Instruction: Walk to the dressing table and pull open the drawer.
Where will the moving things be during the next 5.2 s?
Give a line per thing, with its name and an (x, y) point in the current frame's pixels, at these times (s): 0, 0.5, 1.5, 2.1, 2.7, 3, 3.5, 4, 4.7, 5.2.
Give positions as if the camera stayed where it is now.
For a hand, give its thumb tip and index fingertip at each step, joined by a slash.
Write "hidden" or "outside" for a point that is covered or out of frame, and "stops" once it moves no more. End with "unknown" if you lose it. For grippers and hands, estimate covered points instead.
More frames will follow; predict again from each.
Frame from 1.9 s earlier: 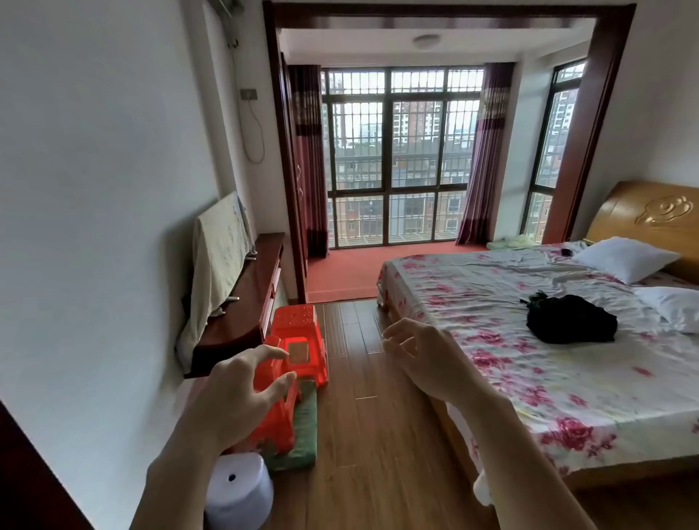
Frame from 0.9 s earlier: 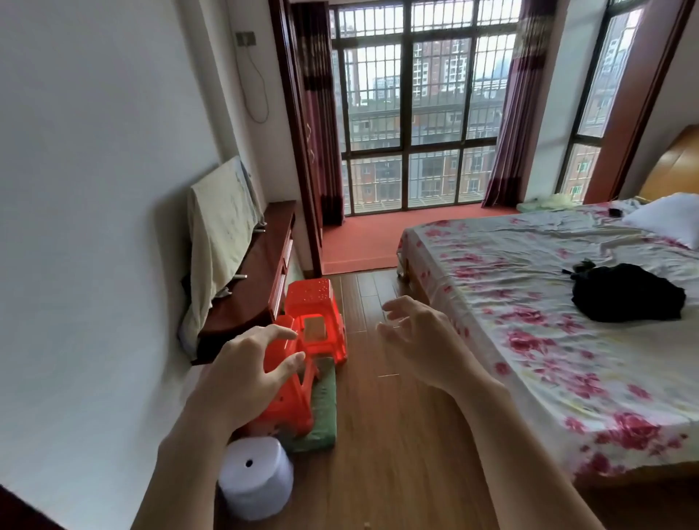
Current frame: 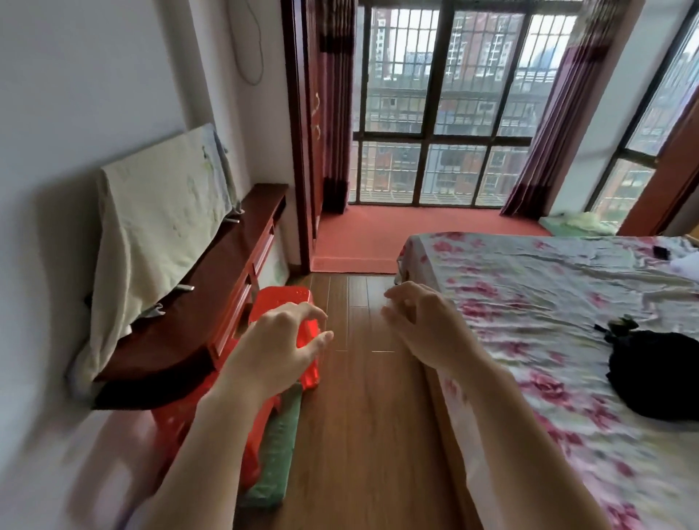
left hand: (334, 334)/(327, 317) (315, 244)/(312, 236) (356, 176)/(351, 174) (312, 164)/(307, 163) (279, 171)/(272, 173) (276, 186)/(270, 189) (259, 204)/(245, 206) (257, 233)/(243, 236) stops
right hand: (385, 307)/(384, 293) (353, 227)/(356, 219) (380, 170)/(378, 169) (324, 158)/(323, 159) (285, 162)/(281, 164) (276, 174)/(269, 177) (267, 191)/(258, 191) (261, 225)/(263, 231) (264, 234)/(261, 251) (265, 240)/(260, 256)

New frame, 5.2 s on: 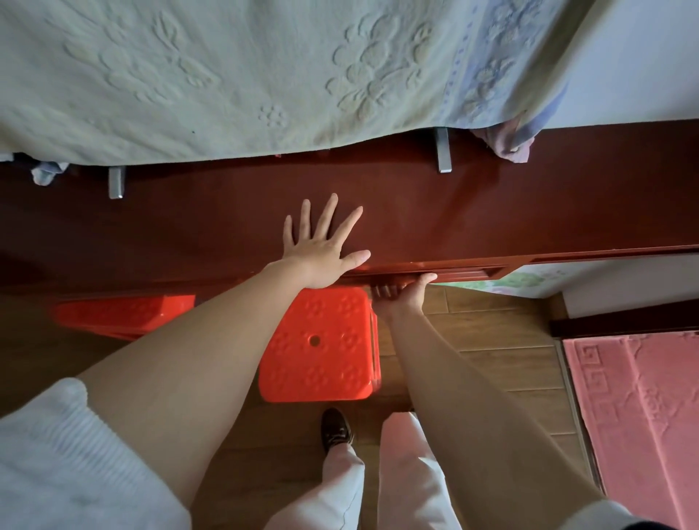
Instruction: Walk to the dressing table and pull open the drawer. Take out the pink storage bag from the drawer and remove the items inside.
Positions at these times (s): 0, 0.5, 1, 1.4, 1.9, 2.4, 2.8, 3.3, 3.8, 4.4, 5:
red-brown wooden drawer: (377, 279) (392, 309) (398, 328) (399, 329) (398, 332) stops
pink zippered storage bag: hidden (337, 314) (337, 314) (337, 314) (337, 314) (337, 314) (337, 321) (339, 319) (328, 328) (330, 332) (345, 320)
left hand: (366, 251)/(358, 210) (351, 241)/(348, 207) (338, 249)/(331, 214) (338, 250)/(331, 215) (339, 250)/(333, 215) (317, 300)/(326, 292) (325, 325)/(319, 302) (334, 313)/(325, 312) (332, 324)/(326, 310) (339, 326)/(334, 294) (349, 302)/(347, 291)
right hand: (434, 264)/(392, 266) (454, 335)/(401, 333) (453, 368)/(403, 361) (451, 376)/(397, 367) (451, 382)/(396, 372) (380, 408)/(365, 418) (369, 311)/(369, 305) (351, 315)/(359, 315) (344, 320)/(355, 315) (339, 280)/(346, 283) (374, 262)/(383, 281)

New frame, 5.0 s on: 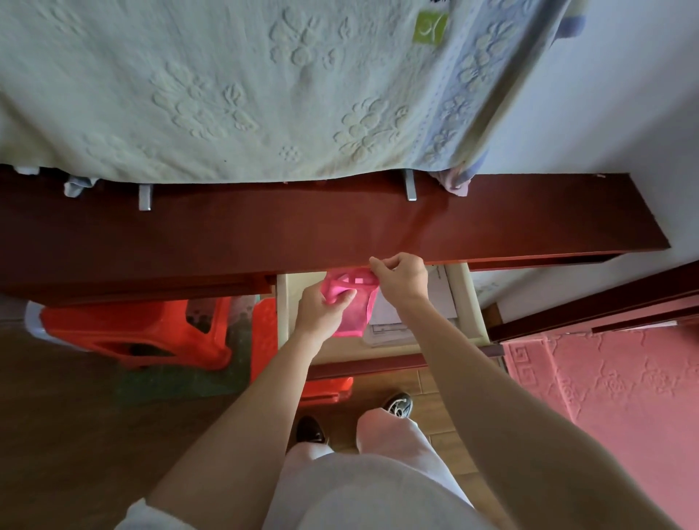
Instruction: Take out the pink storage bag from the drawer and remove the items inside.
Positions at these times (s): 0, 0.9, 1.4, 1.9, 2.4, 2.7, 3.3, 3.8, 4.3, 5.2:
pink zippered storage bag: (352, 301) (421, 251) (438, 230) (440, 249) (440, 252) (428, 258) (388, 271) (393, 282) (414, 275) (360, 283)
brown wooden comb: hidden hidden hidden hidden hidden (448, 261) (440, 290) (430, 306) stops
small pink hand mirror: hidden hidden hidden hidden hidden hidden (390, 271) (395, 282) (414, 272) (417, 276)
left hand: (353, 289)/(351, 281) (425, 244)/(419, 235) (435, 211)/(422, 217) (445, 234)/(428, 237) (447, 238)/(428, 235) (434, 244)/(425, 242) (388, 257)/(379, 259) (389, 267)/(384, 274) (404, 256)/(399, 264) (347, 265)/(351, 270)
right hand: (372, 259)/(378, 272) (454, 262)/(457, 274) (473, 255)/(478, 270) (481, 243)/(478, 242) (468, 259)/(461, 241) (457, 268)/(453, 260) (446, 290)/(445, 290) (440, 313)/(441, 304) (444, 256)/(440, 250) (436, 280)/(429, 281)

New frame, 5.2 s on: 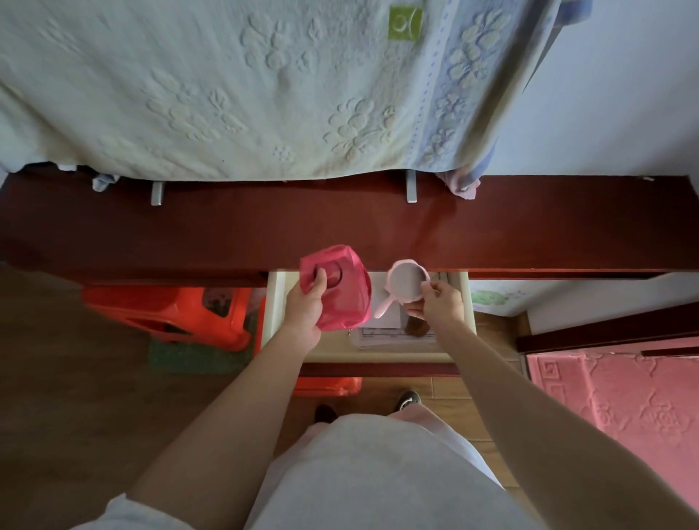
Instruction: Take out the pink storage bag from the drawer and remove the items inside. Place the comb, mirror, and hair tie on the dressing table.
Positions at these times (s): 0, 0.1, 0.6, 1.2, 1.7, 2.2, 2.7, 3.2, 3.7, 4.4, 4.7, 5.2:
pink zippered storage bag: (337, 287) (330, 289) (340, 285) (371, 289) (320, 302) (306, 316) stops
brown wooden comb: (416, 327) (416, 327) (416, 327) (416, 327) (416, 327) (416, 327) (416, 327) (416, 327) (425, 313) (421, 309) (431, 311) (404, 295)
small pink hand mirror: (405, 283) (406, 294) (386, 326) (386, 326) (386, 326) (386, 326) (386, 326) (386, 326) (396, 317) (374, 311) (376, 304) (328, 288)
black hair tie: (329, 274) (321, 277) (333, 270) (370, 273) (375, 290) (350, 297) (343, 294) stops
left hand: (325, 268)/(331, 273) (319, 271)/(324, 274) (321, 265)/(331, 271) (354, 259)/(367, 266) (304, 276)/(311, 284) (292, 305)/(279, 290) (303, 300)/(309, 287) (392, 335)/(397, 301) (379, 329)/(395, 301) (368, 334)/(377, 300) (372, 327)/(385, 299) (333, 309)/(333, 262)
right hand: (425, 288)/(420, 289) (425, 301)/(421, 300) (414, 319)/(416, 318) (402, 290)/(386, 278) (378, 285)/(379, 286) (350, 295)/(353, 293) (359, 297)/(358, 285) (427, 320)/(439, 308) (419, 315)/(444, 302) (407, 314)/(424, 314) (415, 315)/(423, 311) (392, 295)/(399, 290)

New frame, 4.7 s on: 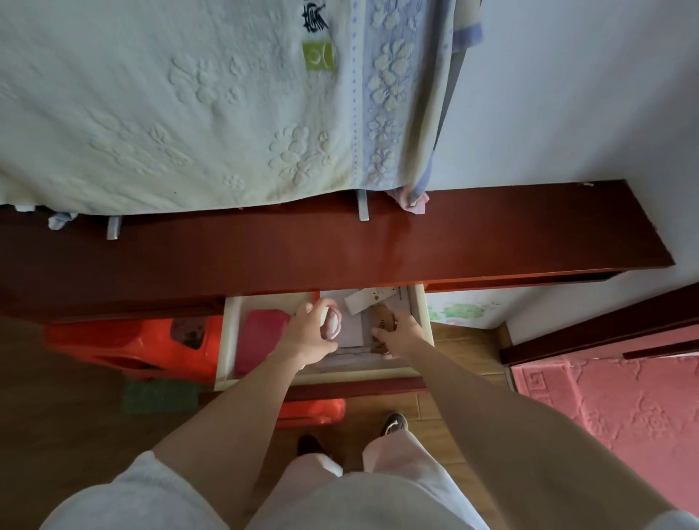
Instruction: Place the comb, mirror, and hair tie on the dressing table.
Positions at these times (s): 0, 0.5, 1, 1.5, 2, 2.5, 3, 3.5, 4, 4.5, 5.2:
brown wooden comb: (382, 326) (347, 308) (284, 305) (237, 255) (234, 237) (211, 243) stops
small pink hand mirror: (330, 322) (272, 307) (199, 302) (154, 267) (160, 248) (170, 244) (169, 240) (160, 243) stops
left hand: (326, 346)/(338, 316) (278, 329)/(277, 282) (202, 322)/(200, 275) (167, 285)/(147, 247) (171, 265)/(158, 238) (177, 258)/(167, 234) (177, 253)/(167, 227) (183, 241)/(165, 223) (292, 302)/(290, 307) (289, 314)/(293, 313) (295, 298)/(297, 296)
right hand: (372, 331)/(380, 326) (340, 312)/(347, 306) (278, 306)/(286, 304) (228, 266)/(236, 258) (228, 253)/(241, 229) (211, 254)/(220, 234) (212, 246)/(223, 234) (241, 237)/(251, 237) (331, 288)/(337, 295) (319, 312)/(325, 315) (304, 303)/(299, 306)

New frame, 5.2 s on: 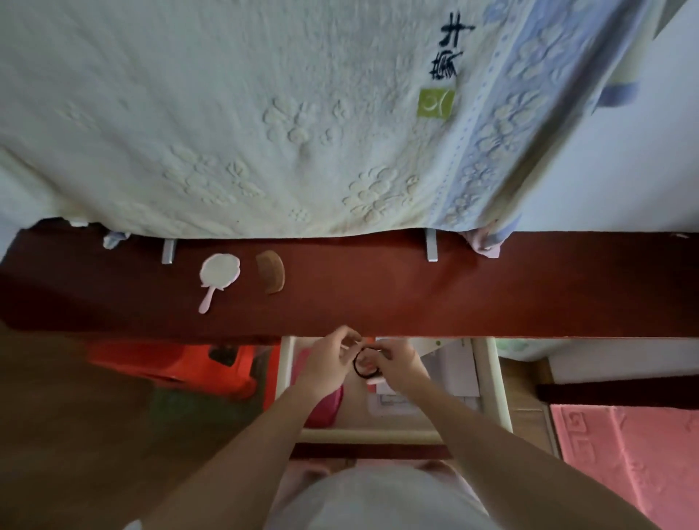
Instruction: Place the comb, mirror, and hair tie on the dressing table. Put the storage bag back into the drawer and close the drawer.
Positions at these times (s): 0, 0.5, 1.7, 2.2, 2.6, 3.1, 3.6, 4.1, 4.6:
red-brown wooden drawer: (391, 400) (391, 400) (391, 400) (391, 400) (391, 400) (391, 400) (389, 383) (384, 362) (381, 351)
black hair tie: (368, 363) (342, 290) (323, 266) (320, 272) stops
left hand: (360, 346)/(361, 343) (324, 308)/(327, 291) (311, 293)/(310, 267) (310, 302)/(308, 277) (318, 331)/(302, 301) (327, 452)/(328, 379) (321, 426)/(319, 353) (311, 371)/(312, 315) (307, 347)/(316, 312)
right hand: (369, 352)/(362, 354) (343, 283)/(338, 285) (321, 272)/(332, 258) (344, 286)/(350, 276) (363, 313)/(373, 305) (364, 449)/(385, 395) (400, 430)/(400, 370) (393, 380)/(397, 315) (392, 353)/(393, 297)

